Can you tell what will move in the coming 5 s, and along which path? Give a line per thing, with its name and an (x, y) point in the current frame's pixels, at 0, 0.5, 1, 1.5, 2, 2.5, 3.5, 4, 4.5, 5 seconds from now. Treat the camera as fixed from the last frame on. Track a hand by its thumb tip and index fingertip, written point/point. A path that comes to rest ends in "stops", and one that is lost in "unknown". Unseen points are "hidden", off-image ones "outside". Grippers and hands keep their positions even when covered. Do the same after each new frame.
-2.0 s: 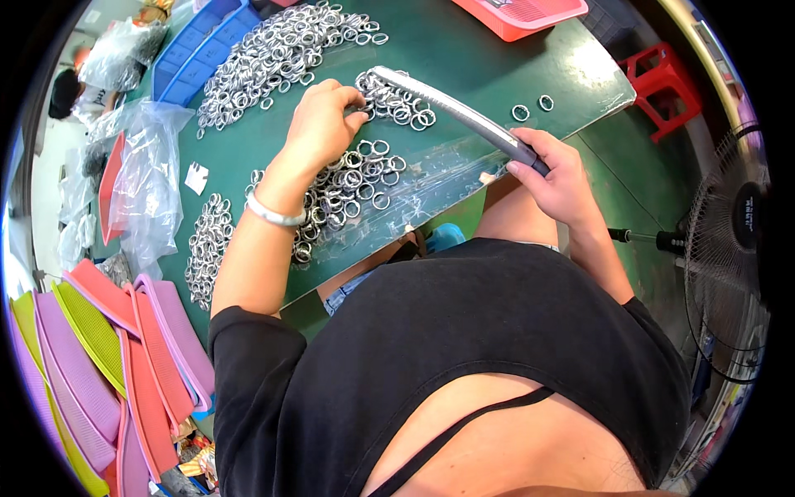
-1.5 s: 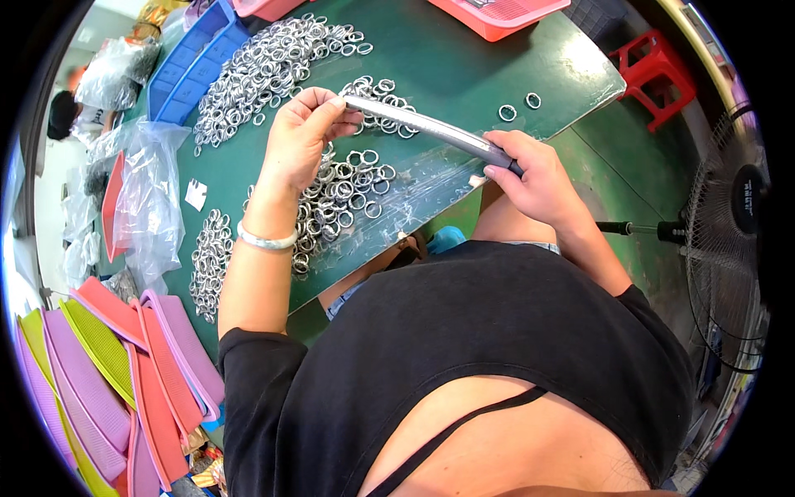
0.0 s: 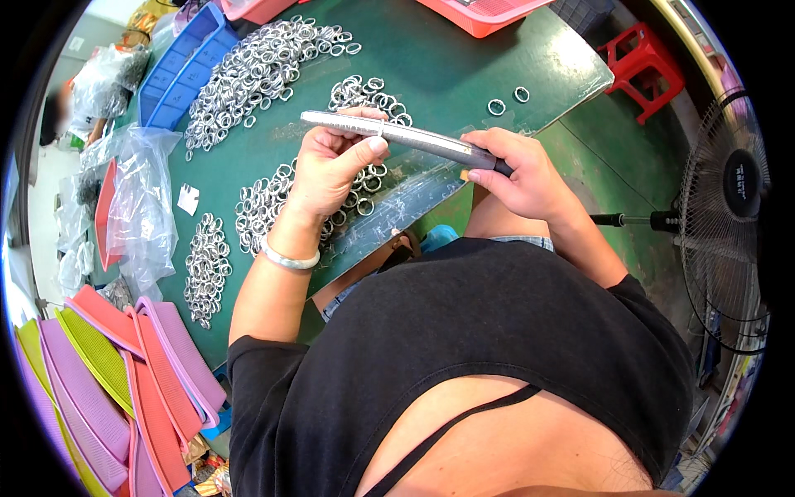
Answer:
tapered metal ring sizing stick: (410, 135) (445, 114) (441, 116) (428, 131) (420, 130) (411, 130) (398, 138) (453, 105) (462, 104) (444, 111)
silver ring: (381, 129) (331, 129) hidden hidden hidden hidden hidden hidden hidden hidden
silver ring: hidden (346, 125) (345, 125) (329, 111) (352, 115) (369, 120) (366, 132) (388, 181) hidden hidden
silver ring: hidden hidden hidden hidden hidden hidden hidden hidden (394, 122) (379, 84)
left hand: (380, 143)/(379, 115) (329, 136)/(329, 123) (340, 131)/(334, 120) (333, 117)/(325, 111) (339, 108)/(333, 96) (367, 126)/(372, 118) (357, 133)/(356, 111) (380, 179)/(375, 154) (394, 127)/(394, 118) (375, 80)/(360, 62)
right hand: (474, 176)/(466, 144) (498, 160)/(492, 128) (495, 160)/(489, 127) (489, 170)/(481, 141) (482, 171)/(478, 140) (478, 168)/(474, 134) (469, 175)/(462, 142) (505, 152)/(504, 118) (511, 153)/(509, 122) (499, 158)/(496, 126)

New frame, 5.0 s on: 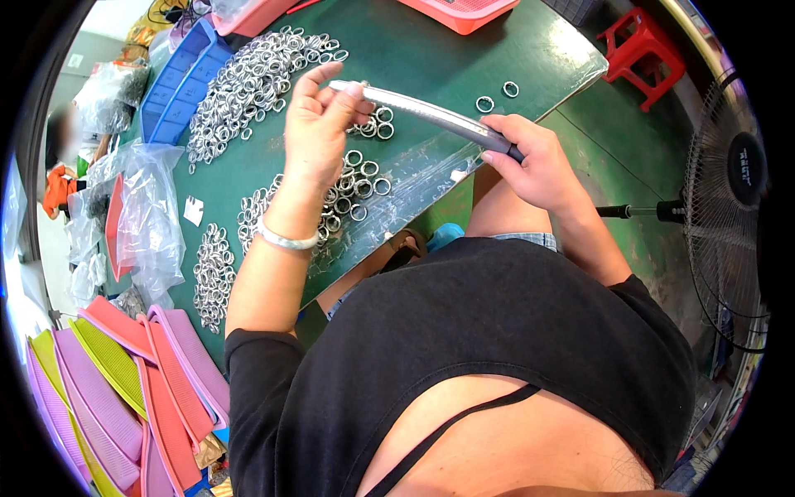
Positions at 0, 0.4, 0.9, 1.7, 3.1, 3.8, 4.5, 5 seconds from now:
tapered metal ring sizing stick: (430, 112) (409, 119) (408, 125) (457, 89) (411, 122) (404, 134) (448, 98) (446, 103)
silver ring: (363, 91) (378, 111) (380, 120) (370, 167) hidden hidden hidden hidden
silver ring: hidden hidden hidden hidden hidden hidden (362, 131) (347, 115)
left hand: (357, 87)/(343, 70) (375, 125)/(371, 99) (381, 136)/(379, 108) (368, 171)/(362, 155) (383, 125)/(346, 84) (373, 135)/(368, 113) (355, 143)/(362, 131) (349, 119)/(351, 114)
right hand: (489, 156)/(483, 123) (478, 157)/(471, 124) (475, 160)/(469, 128) (512, 141)/(508, 110) (479, 157)/(471, 125) (478, 161)/(465, 131) (504, 145)/(500, 112) (502, 148)/(498, 117)

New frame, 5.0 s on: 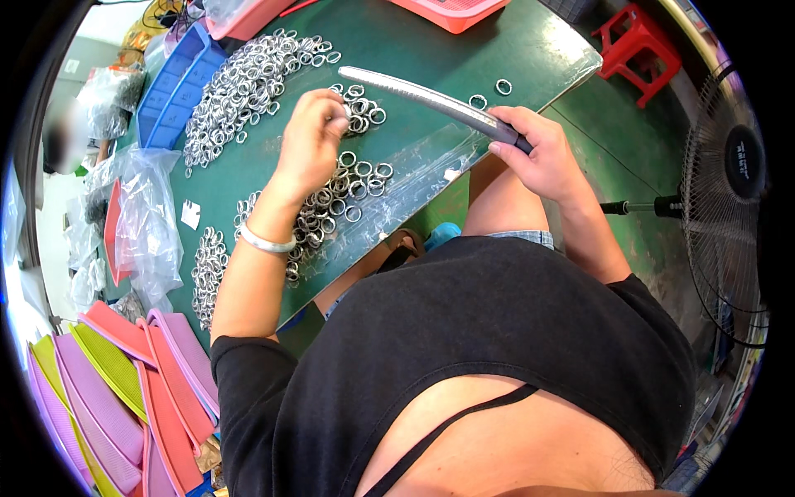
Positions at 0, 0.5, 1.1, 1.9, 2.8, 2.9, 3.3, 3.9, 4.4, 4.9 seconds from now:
tapered metal ring sizing stick: (440, 102) (425, 119) (408, 120) (444, 102) (455, 107) (453, 111) (437, 114) (413, 125) (449, 85) (441, 100)
silver ring: (342, 116) (343, 104) (379, 113) (348, 130) hidden hidden hidden hidden hidden hidden
silver ring: hidden hidden hidden hidden (358, 92) (345, 91) (362, 96) (387, 119) (392, 160) hidden
left hand: (343, 120)/(345, 115) (339, 100)/(339, 82) (378, 128)/(380, 118) (349, 135)/(348, 129) (358, 99)/(361, 95) (345, 87)/(351, 83) (353, 96)/(363, 88) (388, 129)/(388, 109) (386, 162)/(379, 145) (345, 132)/(350, 124)
right hand: (497, 146)/(492, 115) (486, 157)/(479, 125) (475, 154)/(467, 123) (501, 146)/(494, 112) (510, 146)/(504, 114) (508, 149)/(502, 119) (495, 155)/(488, 124) (478, 161)/(471, 129) (502, 138)/(500, 104) (497, 144)/(494, 112)

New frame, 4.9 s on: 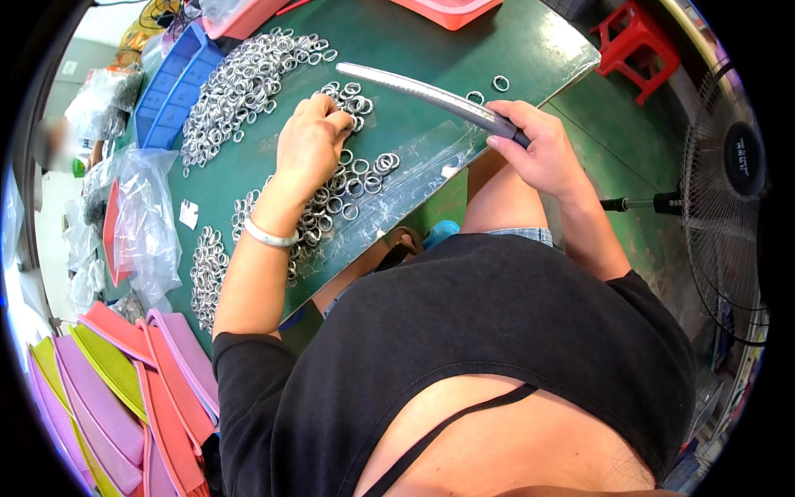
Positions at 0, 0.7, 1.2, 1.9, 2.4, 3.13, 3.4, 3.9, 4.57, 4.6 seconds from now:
tapered metal ring sizing stick: (437, 97) (408, 109) (401, 116) (442, 94) (429, 107) (402, 123) (402, 125) (403, 136) (412, 124) (416, 120)
silver ring: (350, 122) (378, 99) (375, 108) hidden hidden hidden hidden hidden hidden hidden
silver ring: hidden hidden hidden (354, 109) (328, 85) (363, 117) (354, 119) (366, 133) (204, 190) (202, 199)
left hand: (341, 131)/(346, 122) (379, 108)/(340, 75) (368, 116)/(330, 80) (359, 117)/(355, 108) (330, 90)/(324, 75) (366, 128)/(362, 98) (357, 132)/(356, 110) (368, 148)/(370, 122) (211, 197)/(205, 186) (206, 212)/(199, 202)
right hand: (495, 140)/(491, 108) (471, 150)/(464, 118) (472, 152)/(463, 119) (497, 137)/(493, 107) (491, 145)/(485, 116) (473, 155)/(466, 125) (471, 157)/(464, 127) (470, 162)/(461, 133) (481, 155)/(467, 126) (484, 153)/(471, 124)

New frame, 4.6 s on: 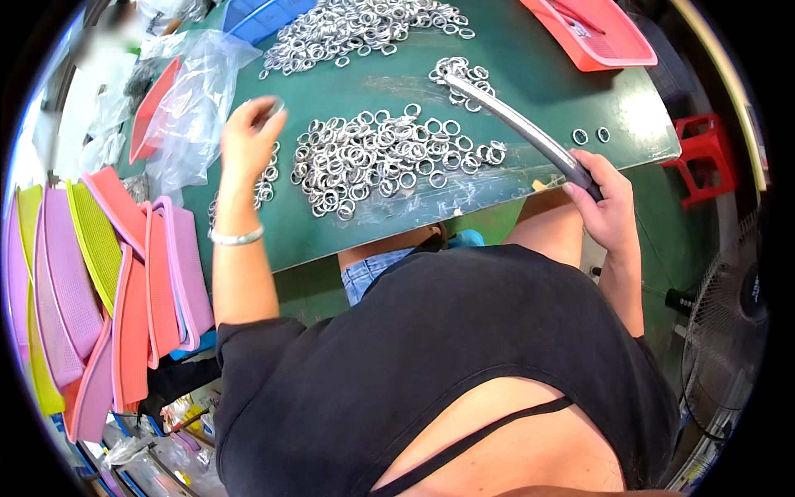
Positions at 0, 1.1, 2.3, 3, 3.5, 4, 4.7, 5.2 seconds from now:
tapered metal ring sizing stick: (528, 130) (546, 132) (530, 130) (524, 138) (523, 135) (517, 133) (518, 140) (517, 142)
silver ring: hidden (466, 67) (510, 113) (501, 118) (498, 119) (492, 115) (494, 121) (490, 124)
left hand: (275, 122)/(270, 109) (464, 71)/(464, 71) (509, 124)/(511, 101) (500, 134)/(508, 103) (499, 129)/(499, 109) (490, 126)/(490, 104) (490, 136)/(496, 106) (492, 143)/(496, 107)

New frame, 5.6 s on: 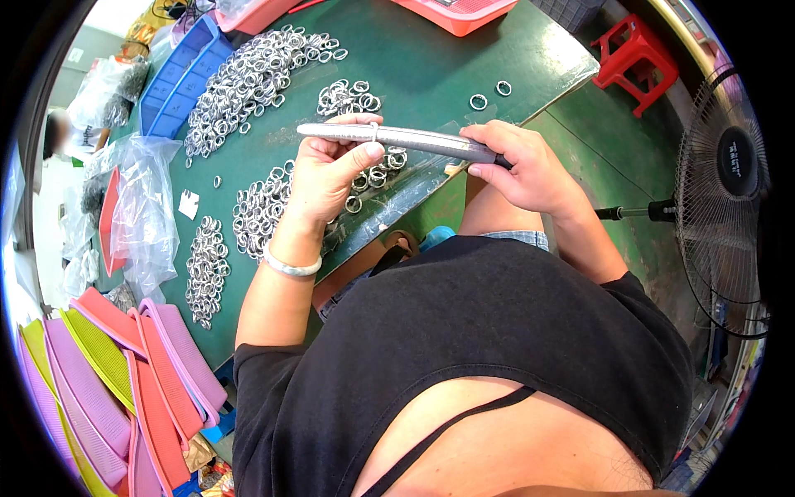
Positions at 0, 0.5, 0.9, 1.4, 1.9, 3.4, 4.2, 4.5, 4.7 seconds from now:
tapered metal ring sizing stick: (406, 138) (407, 138) (407, 134) (403, 137) (396, 143) (435, 108) (435, 111) (426, 113) (428, 115)
silver ring: (374, 132) (374, 132) (353, 128) (370, 132) (366, 139) hidden hidden hidden hidden
silver ring: hidden hidden hidden hidden hidden hidden (335, 109) (339, 89) (340, 90)
left hand: (377, 149)/(376, 117) (377, 146)/(376, 120) (354, 130)/(353, 123) (370, 147)/(369, 121) (373, 154)/(370, 125) (229, 181)/(224, 172) (339, 108)/(337, 96) (343, 100)/(340, 78) (342, 99)/(338, 72)
right hand: (478, 167)/(466, 136) (477, 169)/(466, 137) (479, 167)/(465, 134) (474, 168)/(466, 137) (471, 167)/(463, 137) (492, 151)/(485, 119) (488, 152)/(482, 120) stops

